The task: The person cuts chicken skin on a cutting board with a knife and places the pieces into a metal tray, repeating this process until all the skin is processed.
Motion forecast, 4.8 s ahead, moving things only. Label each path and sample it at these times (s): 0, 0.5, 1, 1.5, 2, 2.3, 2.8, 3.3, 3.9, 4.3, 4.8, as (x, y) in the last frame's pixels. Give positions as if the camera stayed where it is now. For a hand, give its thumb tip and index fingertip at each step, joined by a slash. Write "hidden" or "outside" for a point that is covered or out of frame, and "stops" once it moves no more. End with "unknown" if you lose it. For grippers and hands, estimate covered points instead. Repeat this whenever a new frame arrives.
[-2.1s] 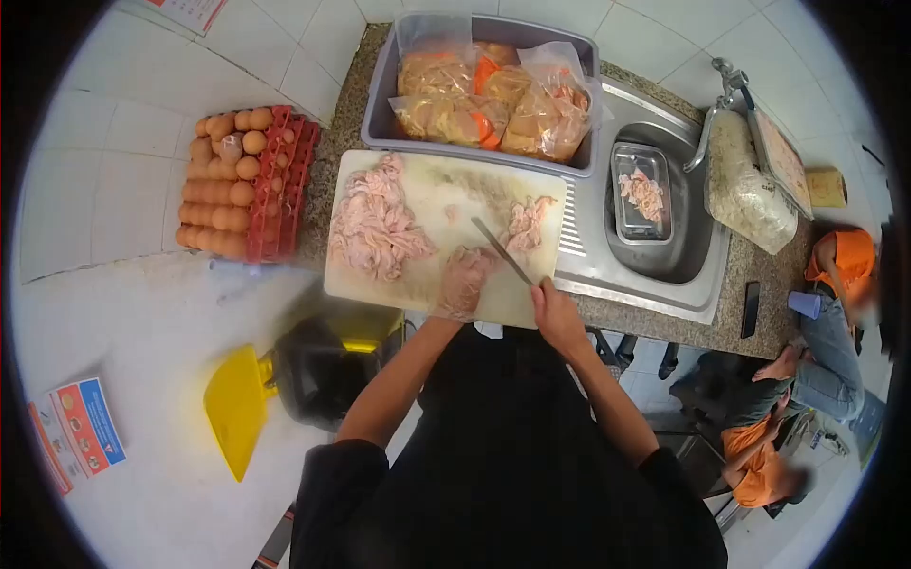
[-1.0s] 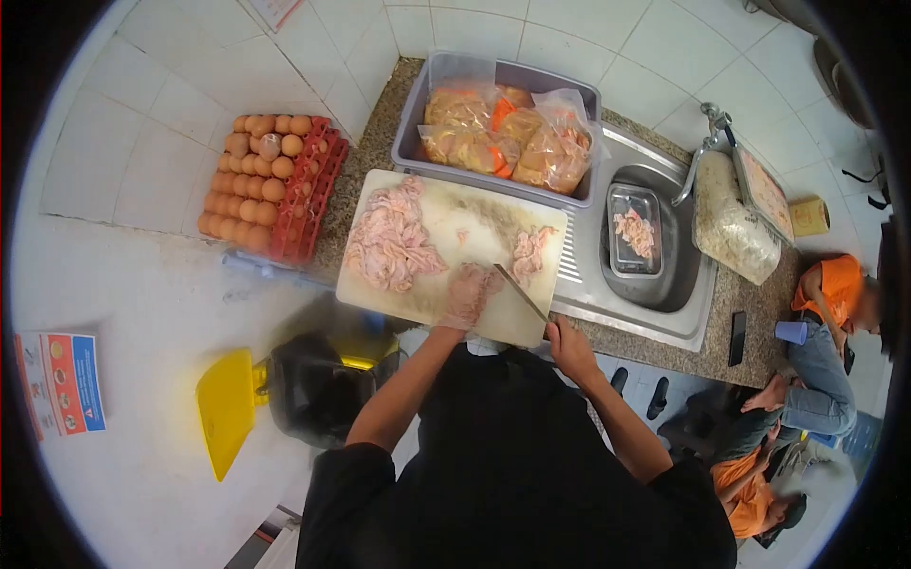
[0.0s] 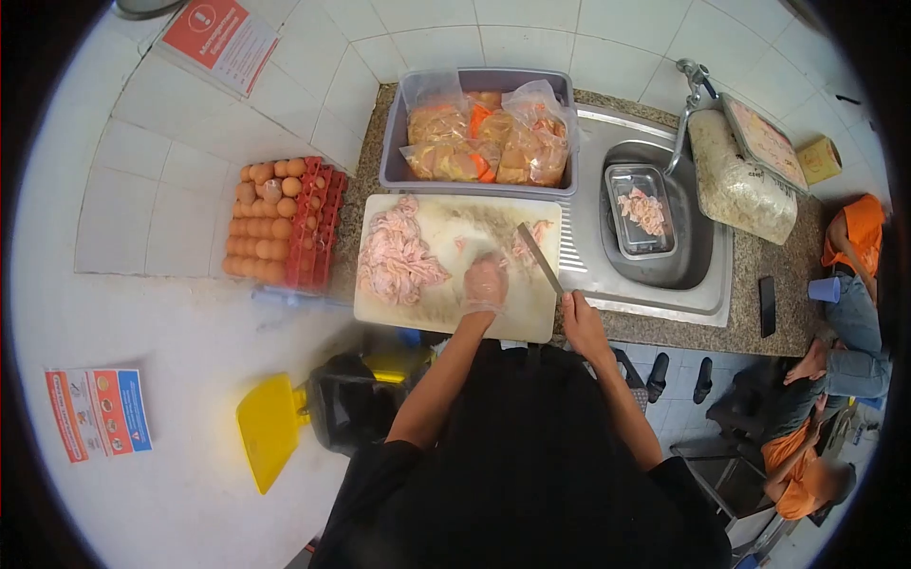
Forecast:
kitchen knife: (545, 266) (532, 277) (528, 290) (527, 280) (513, 286) (529, 305) (501, 259) (510, 273) (545, 281) (613, 317) (638, 323)
piece of chicken skin: (494, 266) (483, 277) (491, 281) (490, 280) (500, 277) (501, 275) (498, 275) (505, 272) (508, 272) (509, 264) (508, 233)
small heap of cut chicken skin: (530, 240) (530, 240) (530, 240) (530, 240) (530, 240) (530, 240) (530, 240) (530, 240) (530, 240) (530, 240) (509, 228)
left hand: (505, 264)/(497, 252) (484, 267)/(484, 271) (487, 282)/(487, 282) (483, 283)/(478, 287) (497, 288)/(498, 286) (496, 284)/(498, 282) (500, 284)/(505, 276) (498, 285)/(504, 273) (507, 281)/(501, 274) (522, 259)/(511, 257) (521, 237)/(513, 230)
right hand: (565, 295)/(568, 305) (553, 304)/(559, 311) (550, 315)/(556, 318) (547, 306)/(556, 309) (528, 312)/(538, 316) (545, 330)/(551, 333) (515, 284)/(526, 288) (527, 300)/(538, 300) (567, 307)/(565, 309) (629, 343)/(620, 348) (650, 352)/(640, 357)

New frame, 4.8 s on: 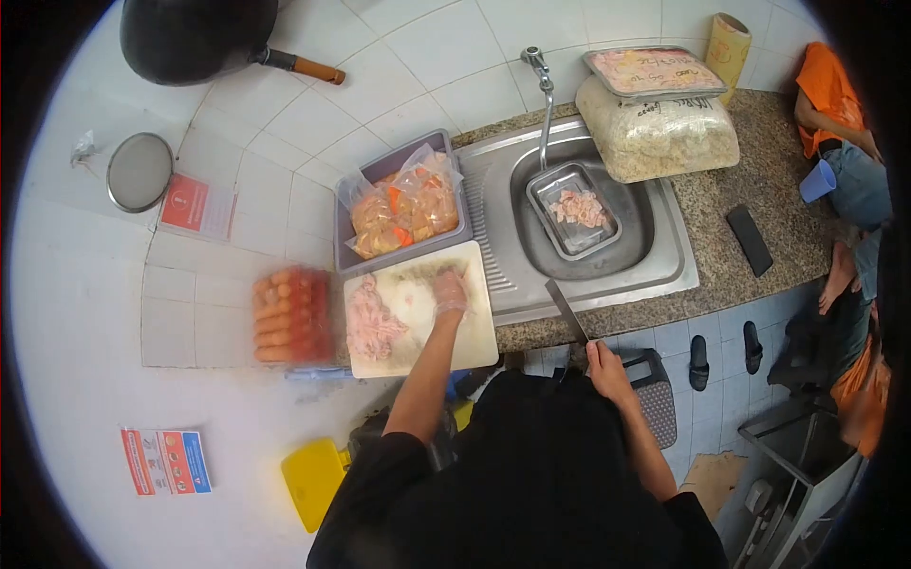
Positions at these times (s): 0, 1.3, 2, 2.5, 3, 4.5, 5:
kitchen knife: (572, 319) (617, 306) (557, 298) (491, 304) (465, 313) (420, 286) (424, 290)
piece of chicken skin: (448, 279) (489, 264) hidden hidden hidden hidden hidden
small heap of cut chicken skin: (450, 275) (492, 262) (566, 210) (566, 210) (566, 210) hidden hidden
piece of chicken skin: hidden hidden (363, 321) (339, 310) (442, 309) (436, 297) (428, 299)
left hand: (460, 278)/(454, 275) (502, 253)/(492, 258) (371, 320)/(368, 313) (340, 307)/(343, 299) (434, 299)/(443, 299) (435, 309)/(436, 305) (426, 311)/(426, 306)
right hand: (590, 344)/(592, 352) (632, 332)/(628, 346) (577, 319)/(581, 339) (506, 323)/(516, 340) (479, 332)/(494, 335) (435, 302)/(447, 303) (438, 302)/(451, 304)

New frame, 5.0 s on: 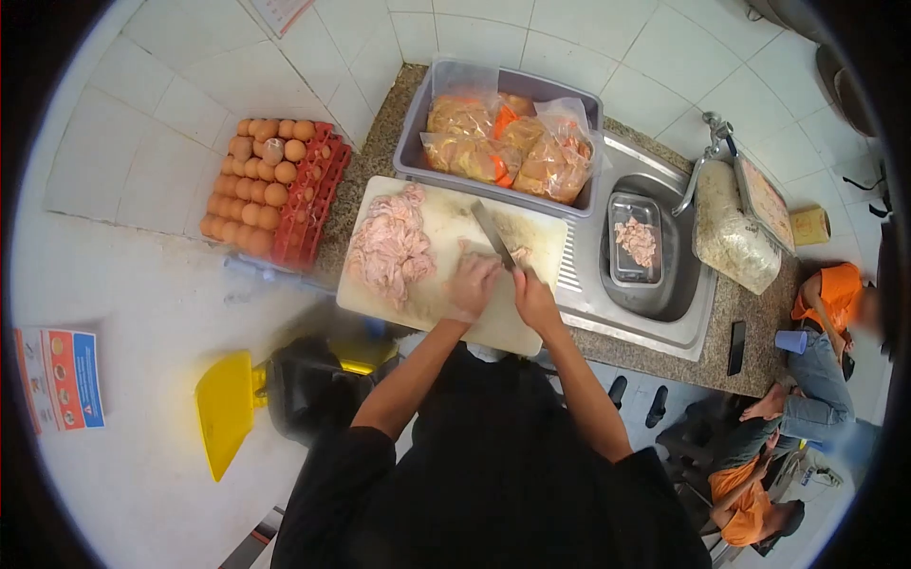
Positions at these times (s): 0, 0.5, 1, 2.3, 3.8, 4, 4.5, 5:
kitchen knife: (501, 248) (539, 275) (499, 289) (535, 272) (543, 345) (557, 339) (604, 351) (631, 362)
piece of chicken skin: (501, 260) (478, 266) (477, 270) (459, 253) (493, 259) (512, 253) (516, 253) (544, 265)
left hand: (492, 272)/(495, 267) (471, 278)/(469, 279) (467, 287)/(472, 280) (459, 242)/(463, 249) (459, 282)/(461, 278) (477, 255)/(474, 255) (541, 264)/(528, 256) (561, 256)/(556, 246)
right hand: (517, 271)/(522, 277) (549, 303)/(553, 310) (515, 318)/(523, 320) (548, 301)/(552, 307) (563, 370)/(565, 375) (575, 368)/(575, 373) (613, 379)/(606, 384) (637, 390)/(628, 395)

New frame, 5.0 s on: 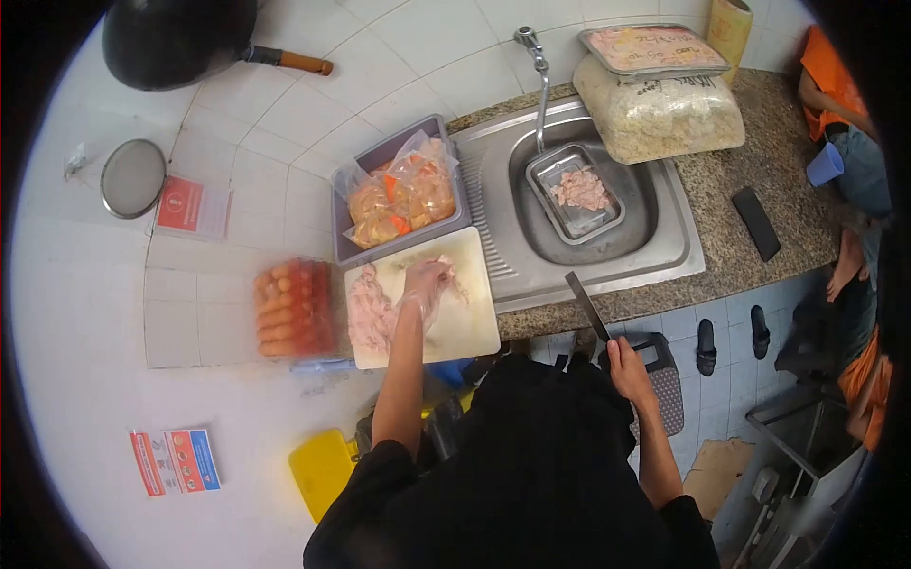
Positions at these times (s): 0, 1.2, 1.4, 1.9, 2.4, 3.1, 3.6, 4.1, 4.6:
kitchen knife: (594, 316) (637, 305) (642, 314) (611, 304) (517, 284) (509, 287) (486, 303) (470, 304) (461, 310)
piece of chicken skin: (443, 276) (468, 251) (544, 196) (555, 195) hidden hidden hidden hidden hidden
piece of chicken skin: hidden hidden hidden hidden (353, 321) (344, 282) (427, 283) (435, 305) (428, 301)
left hand: (447, 262)/(445, 257) (481, 242)/(481, 239) (554, 195)/(552, 189) (402, 301)/(401, 289) (355, 314)/(351, 304) (338, 285)/(340, 286) (427, 287)/(416, 275) (438, 294)/(445, 305) (410, 323)/(407, 314)
right hand: (611, 342)/(615, 350) (656, 333)/(651, 351) (656, 339)/(652, 358) (628, 331)/(627, 350) (534, 308)/(542, 327) (525, 312)/(534, 326) (501, 323)/(515, 331) (486, 322)/(498, 325) (475, 327)/(489, 328)

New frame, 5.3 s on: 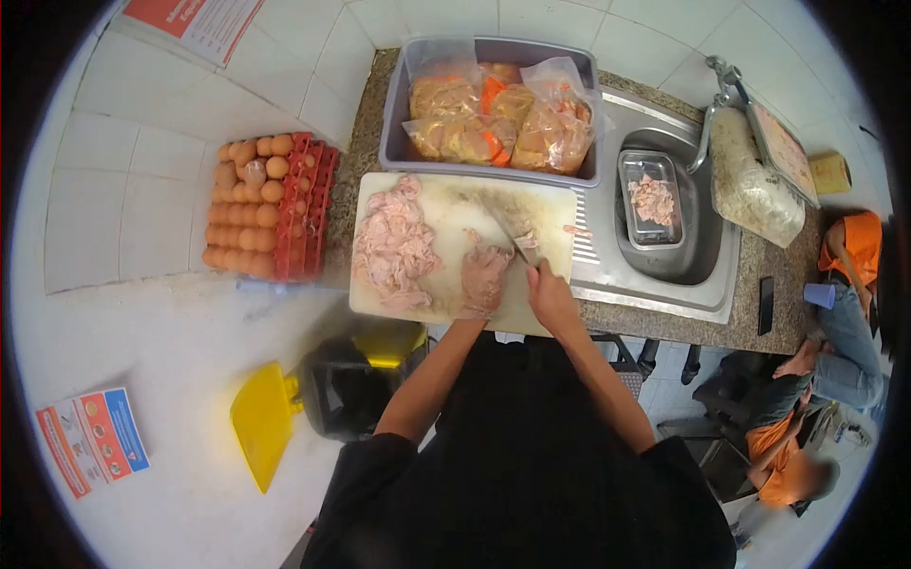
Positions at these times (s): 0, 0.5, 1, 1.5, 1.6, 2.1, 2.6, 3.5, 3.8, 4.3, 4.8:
kitchen knife: (518, 245) (513, 238) (540, 258) (498, 255) (529, 289) (540, 303) (492, 261) (518, 256) (549, 260) (552, 277) (525, 287)
left hand: (505, 260)/(505, 257) (507, 258)/(502, 254) (483, 272)/(488, 262) (485, 275)/(489, 264) (485, 273)/(488, 261) (486, 270)/(494, 260) (476, 287)/(479, 275) (476, 260)/(473, 254) (491, 253)/(484, 251) (479, 262)/(484, 270) (478, 285)/(473, 281)
right hand: (531, 269)/(540, 273) (531, 263)/(538, 267) (552, 291)/(560, 298) (520, 282)/(529, 285) (545, 313)/(552, 314) (557, 333)/(564, 331) (516, 289)/(524, 291) (537, 288)/(541, 295) (564, 292)/(565, 300) (572, 314)/(572, 318) (544, 318)/(552, 317)

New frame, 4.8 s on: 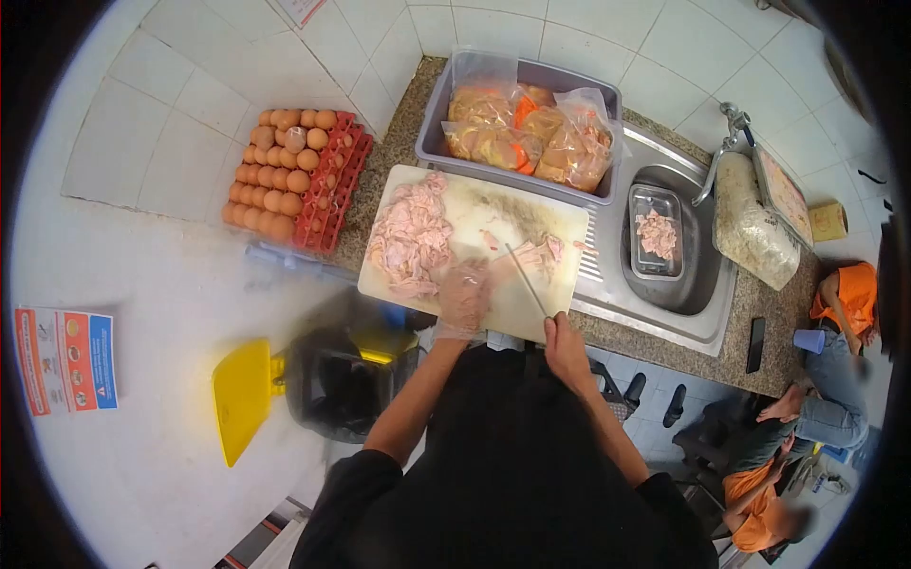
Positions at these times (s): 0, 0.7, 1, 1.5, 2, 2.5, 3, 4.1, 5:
kitchen knife: (532, 290) (552, 324) (502, 292) (549, 344) (579, 293) (630, 319) (661, 334) (667, 340) (668, 355)
piece of chicken skin: (518, 260) (510, 261) (507, 259) (504, 262) (521, 258) (553, 250) (569, 239) (546, 252) (682, 247)
left hand: (489, 282)/(485, 277) (484, 288)/(484, 279) (479, 293)/(479, 285) (476, 293)/(481, 287) (500, 269)/(494, 267) (566, 252)/(567, 251) (586, 234)/(582, 235) (564, 251)/(546, 248) (679, 265)/(657, 239)
right hand: (547, 320)/(554, 323) (569, 356)/(574, 359) (521, 321)/(529, 324) (564, 366)/(568, 367) (595, 322)/(588, 331) (641, 349)/(628, 361) (668, 362)/(653, 370) (672, 363)/(658, 376) (670, 383)/(654, 392)

